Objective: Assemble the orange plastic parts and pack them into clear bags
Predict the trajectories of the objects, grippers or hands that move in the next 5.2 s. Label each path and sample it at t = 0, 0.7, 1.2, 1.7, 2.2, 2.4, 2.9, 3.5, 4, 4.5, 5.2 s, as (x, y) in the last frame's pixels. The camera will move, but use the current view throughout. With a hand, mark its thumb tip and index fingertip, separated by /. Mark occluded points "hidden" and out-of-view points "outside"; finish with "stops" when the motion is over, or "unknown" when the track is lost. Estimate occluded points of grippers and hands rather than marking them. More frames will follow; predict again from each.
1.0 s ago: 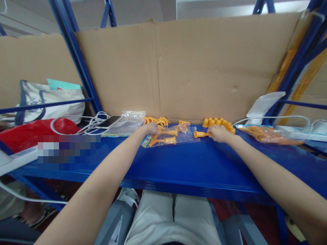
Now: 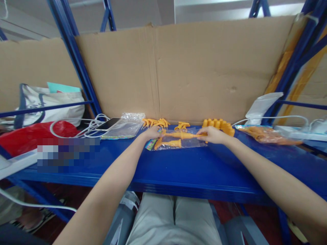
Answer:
clear plastic bag with colorful header and orange parts: (175, 141) (176, 141) (177, 140) (179, 140) (180, 141) stops
orange plastic pump-shaped part: (190, 135) (188, 132) (188, 131) (187, 130) (189, 131) (190, 132) (189, 134) (184, 132) (183, 133) stops
left hand: (162, 136)/(162, 131) (164, 130)/(164, 132) (165, 130)/(164, 129) (172, 130)/(172, 129) (174, 131)/(174, 131) (172, 130)/(174, 131) (171, 128)/(172, 129) (171, 128)/(174, 128) (172, 128)/(175, 128) (173, 129)/(174, 127) (176, 131)/(176, 128)
right hand: (197, 137)/(195, 138) (196, 134)/(193, 133) (194, 134)/(191, 134) (197, 132)/(196, 133) (197, 134)/(198, 137) (199, 135)/(195, 137) (198, 136)/(195, 135) (193, 134)/(194, 129) (193, 136)/(196, 133) (192, 137)/(194, 135) (188, 139)/(184, 137)

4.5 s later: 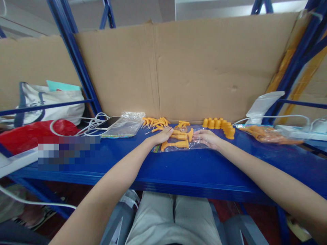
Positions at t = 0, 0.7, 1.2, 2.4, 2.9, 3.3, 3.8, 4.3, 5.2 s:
clear plastic bag with colorful header and orange parts: (181, 141) (182, 141) (182, 141) (182, 141) (181, 141) (181, 141) (175, 141) (171, 141) (170, 141)
pair of orange plastic parts: (182, 125) (182, 125) (182, 125) (182, 125) (182, 125) (182, 125) (182, 124) (182, 127) (195, 130)
left hand: (173, 128)/(174, 126) (176, 130)/(176, 127) (176, 130)/(176, 127) (175, 130)/(174, 125) (175, 131)/(173, 126) (173, 131)/(172, 128) (163, 137)/(167, 131) (158, 136)/(164, 130) (160, 134)/(163, 126)
right hand: (192, 136)/(194, 134) (188, 138)/(184, 136) (187, 139)/(183, 137) (190, 138)/(190, 133) (196, 135)/(192, 131) (204, 125)/(200, 122) (187, 122)/(180, 121) (182, 127)/(179, 127) (201, 136)/(201, 136)

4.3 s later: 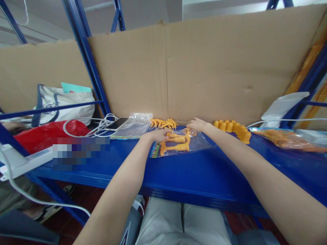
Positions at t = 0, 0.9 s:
pair of orange plastic parts: (192, 130) (207, 133)
right hand: (191, 129)/(187, 130) (212, 139)/(212, 139)

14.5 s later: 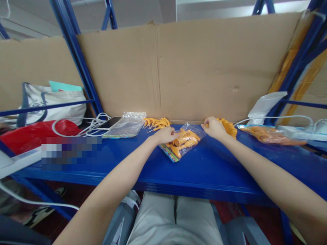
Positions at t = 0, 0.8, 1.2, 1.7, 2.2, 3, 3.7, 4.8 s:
clear plastic bag with colorful header and orange parts: (182, 142) (183, 146) (184, 146) (184, 146) (185, 148) (186, 147) (188, 145) (189, 148)
left hand: (179, 136)/(173, 137) (174, 129)/(172, 134) (173, 132)/(170, 133) (173, 131)/(172, 131) (172, 133)/(172, 131) (169, 135)/(172, 133) (167, 135)/(173, 138) unknown
right hand: (202, 124)/(203, 125) (196, 133)/(198, 133) (196, 132)/(198, 132) (196, 131)/(197, 131) (196, 133)/(195, 130) (199, 135)/(200, 134) (201, 133)/(200, 136) (196, 134)/(185, 136)

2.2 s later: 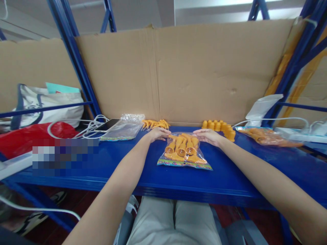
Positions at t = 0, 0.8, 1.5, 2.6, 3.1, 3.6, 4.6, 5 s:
left hand: (171, 135)/(170, 133) (168, 137)/(170, 135) (166, 138)/(172, 140) unknown
right hand: (195, 135)/(194, 132) (198, 137)/(199, 136) (200, 135)/(199, 138) (195, 136)/(184, 138) (197, 134)/(189, 138) (198, 135)/(195, 137) (199, 137)/(198, 142) (197, 130)/(192, 131)

